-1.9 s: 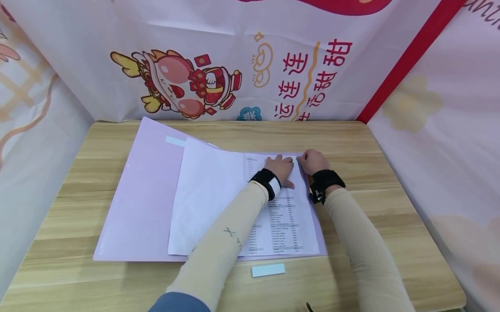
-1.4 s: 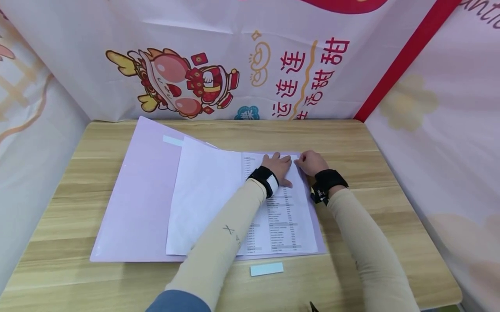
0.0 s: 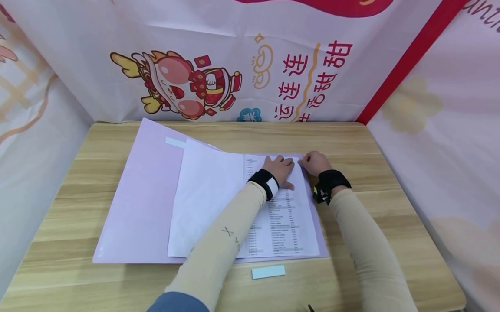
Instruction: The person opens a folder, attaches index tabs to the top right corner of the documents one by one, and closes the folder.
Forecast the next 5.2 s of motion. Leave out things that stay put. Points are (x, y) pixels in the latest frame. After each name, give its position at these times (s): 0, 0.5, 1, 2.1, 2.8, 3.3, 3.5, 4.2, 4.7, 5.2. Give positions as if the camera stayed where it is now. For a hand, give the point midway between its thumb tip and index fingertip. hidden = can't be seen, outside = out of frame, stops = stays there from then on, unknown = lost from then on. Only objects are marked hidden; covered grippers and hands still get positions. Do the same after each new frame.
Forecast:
printed document page: (283, 212) (283, 212) (283, 212) (283, 212) (283, 212) (283, 212) (283, 212) (275, 202) (271, 205) (270, 207)
left hand: (291, 176) (290, 176) (290, 177) (288, 203) (281, 227) (280, 226) (279, 225) (282, 225) (292, 240) (289, 236)
right hand: (299, 163) (299, 162) (300, 162) (308, 181) (316, 222) (311, 222) (311, 222) (305, 223) (304, 217) (301, 209)

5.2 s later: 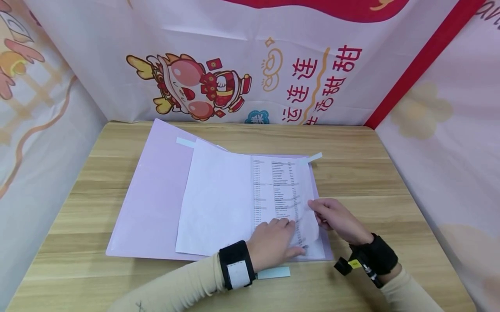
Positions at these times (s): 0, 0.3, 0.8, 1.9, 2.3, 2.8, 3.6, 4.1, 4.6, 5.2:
printed document page: (284, 203) (283, 202) (280, 196) (229, 191) (218, 202) (217, 206) stops
light blue index tab: (313, 158) (313, 156) (310, 150) (216, 127) (187, 147) (186, 150) (181, 159) stops
left hand: (296, 237) (296, 233) (273, 230) (218, 228) (205, 225) (202, 226) (206, 237) stops
right hand: (308, 210) (304, 207) (304, 200) (241, 185) (221, 194) (218, 198) (215, 200) (223, 196) stops

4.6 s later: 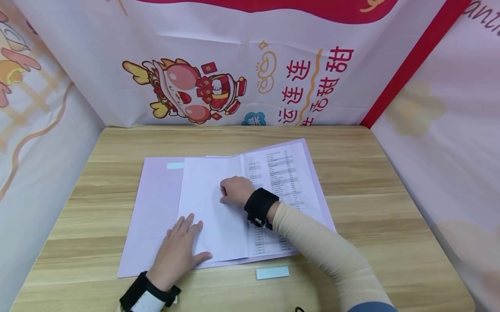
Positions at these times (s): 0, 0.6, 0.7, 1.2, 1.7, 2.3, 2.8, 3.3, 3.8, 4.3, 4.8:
left hand: (202, 238) (203, 238) (202, 236) (202, 224) (217, 222) (233, 231) (241, 243) (239, 249) stops
right hand: (221, 199) (221, 199) (221, 199) (221, 198) (228, 193) (262, 213) (279, 255) (278, 277) stops

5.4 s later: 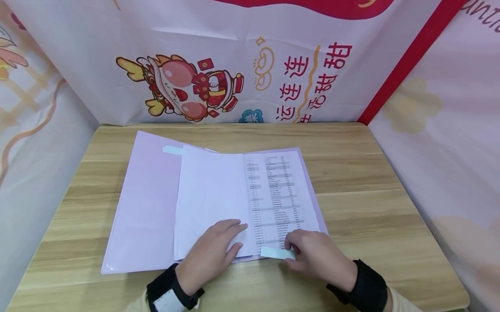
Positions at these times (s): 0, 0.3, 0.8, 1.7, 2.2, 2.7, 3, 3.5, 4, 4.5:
light blue index tab pad: (277, 253) (278, 234) (272, 228) (269, 220) (269, 220) (269, 221) (268, 218) (264, 227) (262, 234) (265, 233)
light blue index tab: hidden hidden hidden hidden hidden hidden (273, 221) (267, 226) (267, 231) (270, 230)
left hand: (242, 236) (253, 226) (256, 227) (254, 221) (254, 220) (257, 219) (255, 214) (264, 229) (267, 238) (270, 240)
right hand: (283, 257) (283, 239) (277, 232) (273, 220) (278, 225) (278, 223) (275, 223) (270, 229) (270, 231) (274, 232)

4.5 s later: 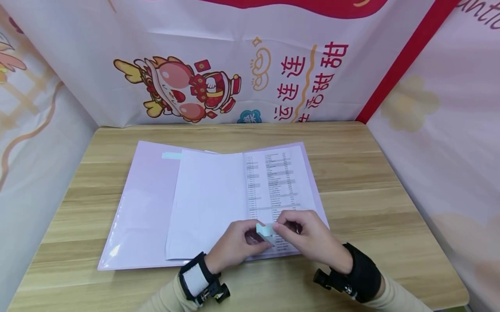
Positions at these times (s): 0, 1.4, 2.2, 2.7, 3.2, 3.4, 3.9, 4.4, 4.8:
light blue index tab pad: (263, 233) (265, 235) (264, 246) (269, 258) (270, 269) (270, 271) (270, 272) (270, 272) (263, 273)
light blue index tab: (267, 230) (275, 226) (280, 216) (279, 215) (276, 216) (276, 216) (276, 216) (278, 215) (290, 193)
left hand: (269, 240) (265, 241) (269, 249) (270, 262) (266, 270) (265, 273) (263, 276) (267, 274) (274, 231)
right hand: (271, 231) (283, 225) (290, 215) (288, 215) (286, 215) (285, 215) (286, 215) (288, 213) (298, 192)

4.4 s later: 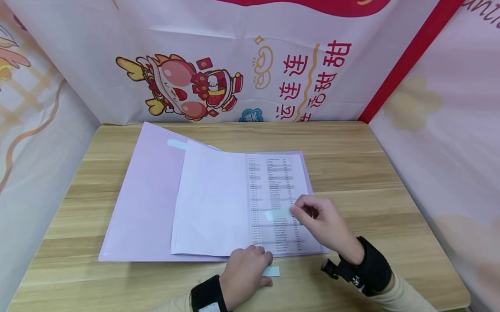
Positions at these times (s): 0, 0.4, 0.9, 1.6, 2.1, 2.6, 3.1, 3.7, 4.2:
light blue index tab: (279, 214) (291, 192) (308, 158) (305, 156) (304, 158) stops
left hand: (267, 273) (274, 230) (279, 171) (288, 163) (287, 175) (291, 171) (289, 174) stops
right hand: (288, 212) (299, 191) (315, 158) (311, 155) (309, 157) (307, 157) (307, 158) (308, 159) (309, 162)

